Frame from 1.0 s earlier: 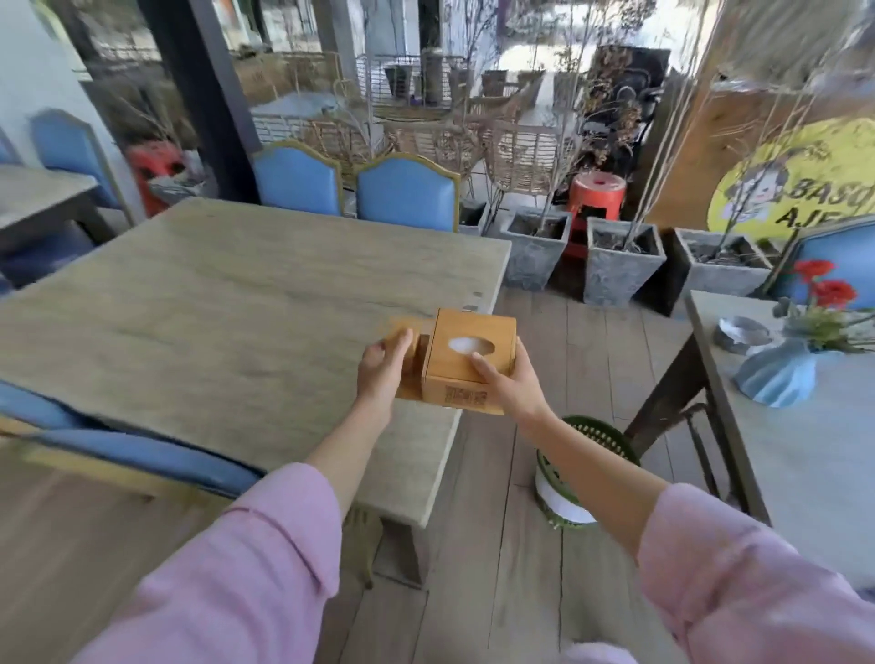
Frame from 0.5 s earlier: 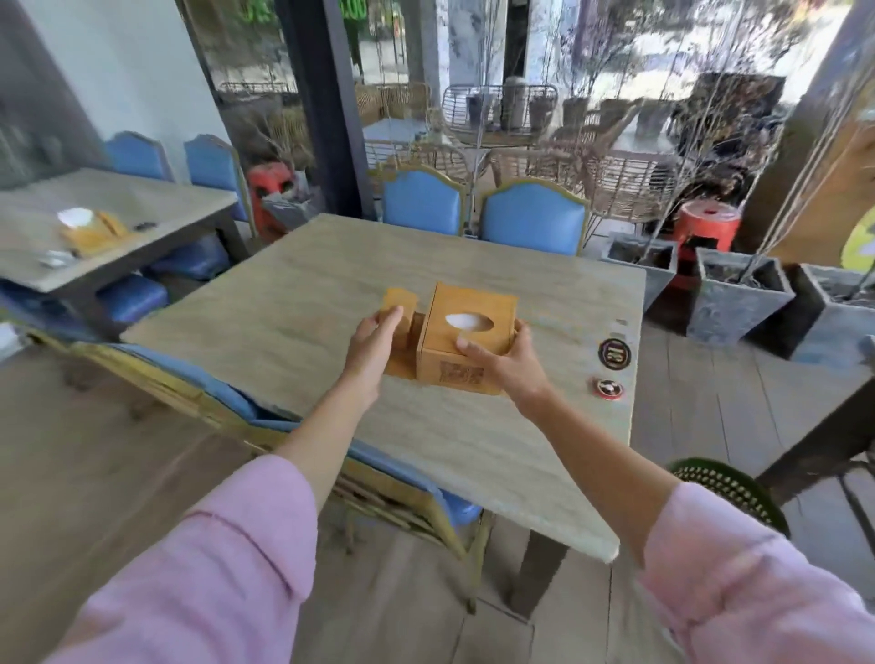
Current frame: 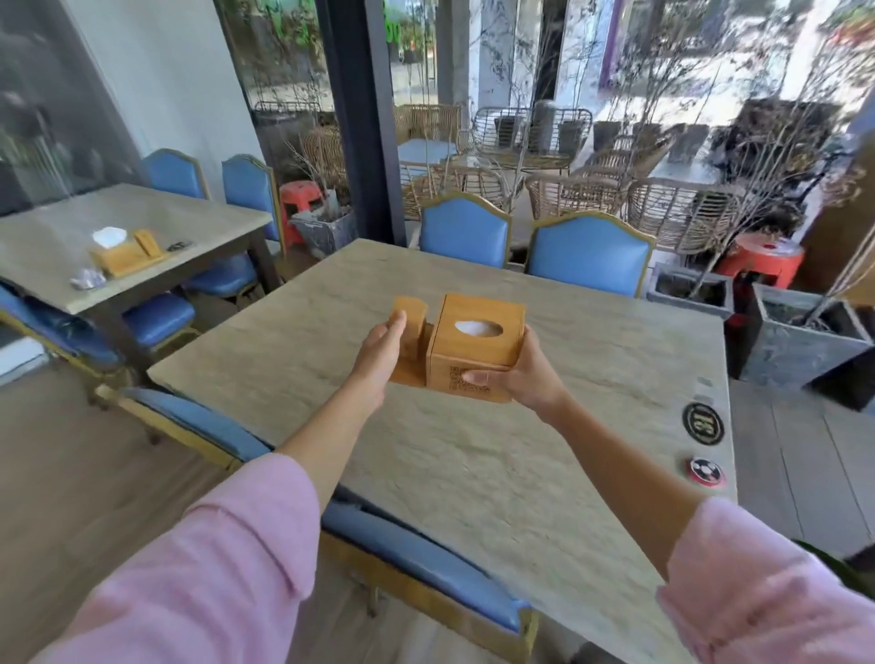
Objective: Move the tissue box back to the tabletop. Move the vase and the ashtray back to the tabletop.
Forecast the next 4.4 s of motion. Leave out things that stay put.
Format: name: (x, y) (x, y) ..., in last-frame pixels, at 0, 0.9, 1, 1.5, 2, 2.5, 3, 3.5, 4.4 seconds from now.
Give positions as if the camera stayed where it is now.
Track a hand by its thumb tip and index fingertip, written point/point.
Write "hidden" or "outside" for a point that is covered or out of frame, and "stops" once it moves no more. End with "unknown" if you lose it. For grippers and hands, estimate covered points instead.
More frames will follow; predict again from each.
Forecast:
wooden tissue box with side holder: (466, 346) (389, 291) (388, 291) (391, 304) stops
left hand: (402, 302)/(402, 323) (358, 268)/(355, 277) (360, 267)/(358, 277) (366, 284)/(364, 295) (371, 292)/(357, 300) (427, 324)/(420, 309) (677, 489)/(677, 422) outside outside
right hand: (459, 378)/(501, 327) (371, 308)/(420, 282) (370, 305)/(418, 282) (375, 314)/(419, 297) (381, 328)/(424, 310) (450, 366)/(488, 348) (729, 529)/(824, 536) outside outside

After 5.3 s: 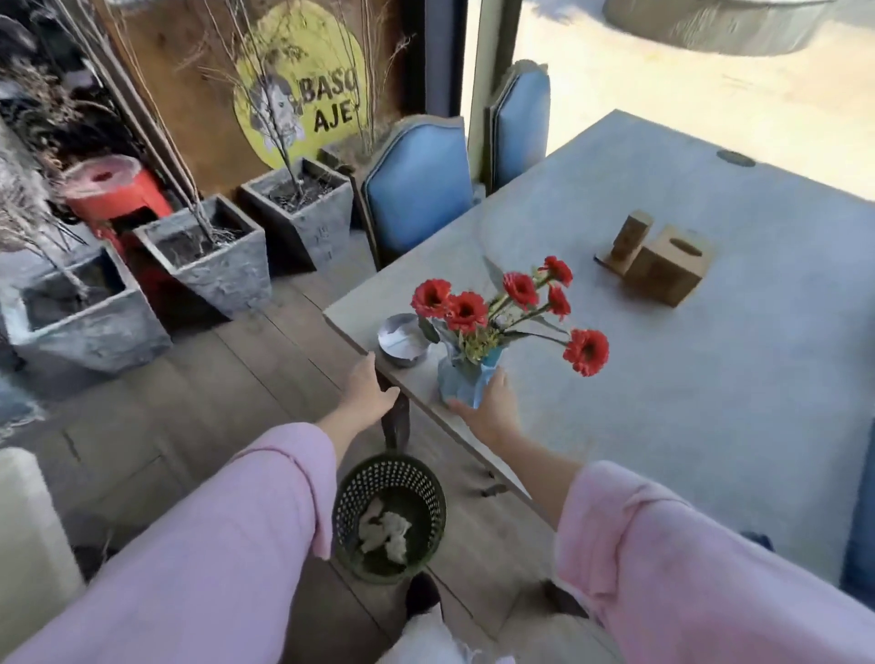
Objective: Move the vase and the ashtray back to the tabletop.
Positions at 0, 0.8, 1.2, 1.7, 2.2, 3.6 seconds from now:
blue vase with red flowers: (469, 370) (479, 355) (468, 350) (478, 553) outside outside
round metal ashtray: (403, 340) (401, 337) (370, 361) (316, 636) outside hidden
left hand: (398, 387)/(369, 352) (432, 352)/(377, 327) (409, 378)/(340, 346) (389, 638)/(238, 642) outside unknown
right hand: (445, 399)/(479, 371) (456, 380)/(491, 343) (450, 393)/(488, 336) (459, 623)/(492, 491) outside outside

